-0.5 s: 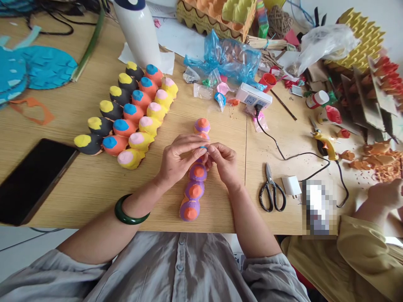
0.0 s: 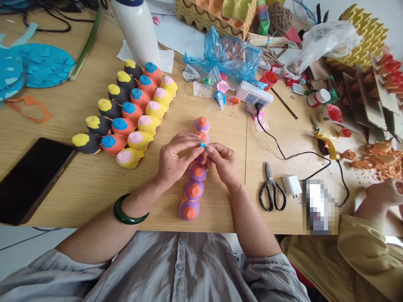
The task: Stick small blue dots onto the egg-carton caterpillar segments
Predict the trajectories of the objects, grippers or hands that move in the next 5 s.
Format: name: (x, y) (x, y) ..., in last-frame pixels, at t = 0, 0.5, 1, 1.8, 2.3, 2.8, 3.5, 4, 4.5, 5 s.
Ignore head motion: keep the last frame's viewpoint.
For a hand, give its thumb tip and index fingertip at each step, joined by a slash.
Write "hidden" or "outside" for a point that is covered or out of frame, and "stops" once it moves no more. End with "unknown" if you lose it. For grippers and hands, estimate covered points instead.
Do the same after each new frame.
right hand: (206, 145)/(204, 159) (207, 146)/(203, 155) (207, 145)/(204, 157) (209, 144)/(204, 156) (207, 146)/(203, 155) (205, 147)/(202, 153) (208, 148)/(205, 152) (208, 147)/(205, 154) (205, 150)/(203, 151) (206, 147)/(203, 148)

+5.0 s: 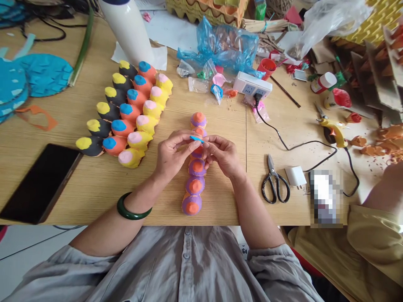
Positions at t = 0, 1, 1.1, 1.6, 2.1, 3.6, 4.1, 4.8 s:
blue clay strip: (197, 138) (195, 141) (195, 141) (196, 142) (185, 133) (199, 138) (202, 138) (200, 142)
left hand: (200, 142)/(200, 139) (202, 145)/(202, 142) (202, 145)/(202, 141) (202, 145)/(203, 144) (195, 136)/(193, 132) (198, 140)/(200, 130) (200, 143)/(205, 135) (201, 143)/(205, 140)
right hand: (202, 142)/(201, 144) (204, 139)/(203, 152) (204, 140)/(203, 151) (204, 142)/(203, 149) (212, 133)/(210, 145) (205, 139)/(203, 140) (201, 140)/(201, 142) (199, 142)/(201, 144)

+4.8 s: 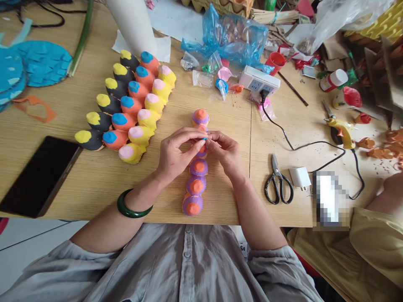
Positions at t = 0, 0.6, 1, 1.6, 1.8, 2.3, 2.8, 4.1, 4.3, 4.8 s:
blue clay strip: (204, 139) (192, 131) (189, 129) (187, 139) (184, 141) (185, 143) (186, 147) (184, 142) (192, 143) (190, 143)
small blue clay dot: hidden (212, 134) (211, 134) (209, 135) (209, 135) (207, 138) (207, 140) (211, 136) (210, 137) (207, 138)
left hand: (205, 140)/(209, 138) (194, 128)/(194, 118) (193, 129)/(194, 124) (199, 133)/(203, 132) (202, 137)/(204, 136) (204, 138)/(205, 142) (206, 141)/(206, 151) (201, 136)/(207, 135) (206, 141)/(210, 135) (204, 139)/(208, 135)
right hand: (203, 139)/(205, 141) (210, 134)/(209, 135) (209, 134)/(208, 135) (208, 137)/(207, 138) (208, 136)/(206, 136) (206, 139)/(201, 131) (207, 139)/(207, 143) (211, 132)/(212, 140) (212, 132)/(213, 141) (207, 137)/(209, 143)

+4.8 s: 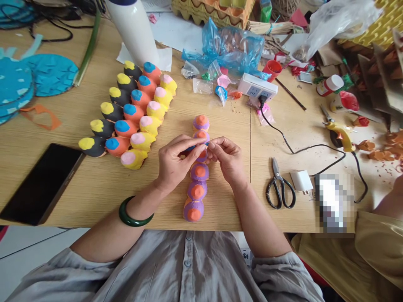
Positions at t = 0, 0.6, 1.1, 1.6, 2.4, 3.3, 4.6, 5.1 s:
blue clay strip: (191, 148) (188, 152) (185, 148) stops

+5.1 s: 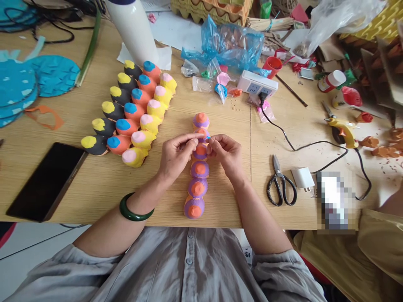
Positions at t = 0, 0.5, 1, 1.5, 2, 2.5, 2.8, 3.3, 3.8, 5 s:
blue clay strip: (183, 147) (179, 145) (181, 147) (179, 143) (183, 132) (186, 123) (188, 117) (188, 118) hidden (186, 186)
small blue clay dot: (208, 138) (203, 139) (206, 139) (210, 123) (209, 113) (211, 113) (211, 116) (211, 120) (211, 124) (211, 124)
left hand: (199, 139)/(204, 139) (199, 136)/(200, 143) (200, 135)/(205, 136) (191, 130)/(195, 126) unknown
right hand: (207, 135)/(208, 145) (207, 136)/(204, 140) (206, 136)/(209, 142) (210, 121)/(213, 126) (206, 115)/(211, 119) (209, 115)/(211, 118) (208, 115)/(208, 118) (211, 118)/(205, 116) (216, 117)/(211, 112) (188, 185)/(184, 182)

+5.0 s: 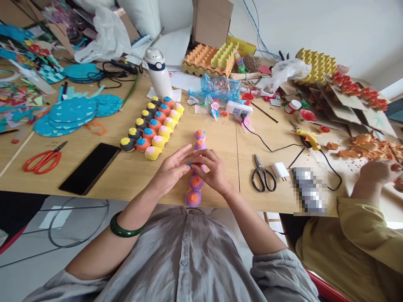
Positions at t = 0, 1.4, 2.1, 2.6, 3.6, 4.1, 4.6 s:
blue clay strip: (190, 165) (201, 142) (199, 142) (200, 143) (190, 142) (196, 146) (195, 147)
left hand: (193, 166)/(195, 145) (202, 137)/(200, 144) (204, 144)/(207, 140) (203, 144)/(207, 142) (196, 136)/(198, 136) (203, 139)/(203, 146) (205, 139)/(203, 144)
right hand: (191, 164)/(188, 163) (203, 144)/(200, 143) (205, 144)/(203, 146) (205, 143)/(204, 148) (207, 139)/(205, 138) (204, 142)/(199, 139) (204, 143)/(199, 138)

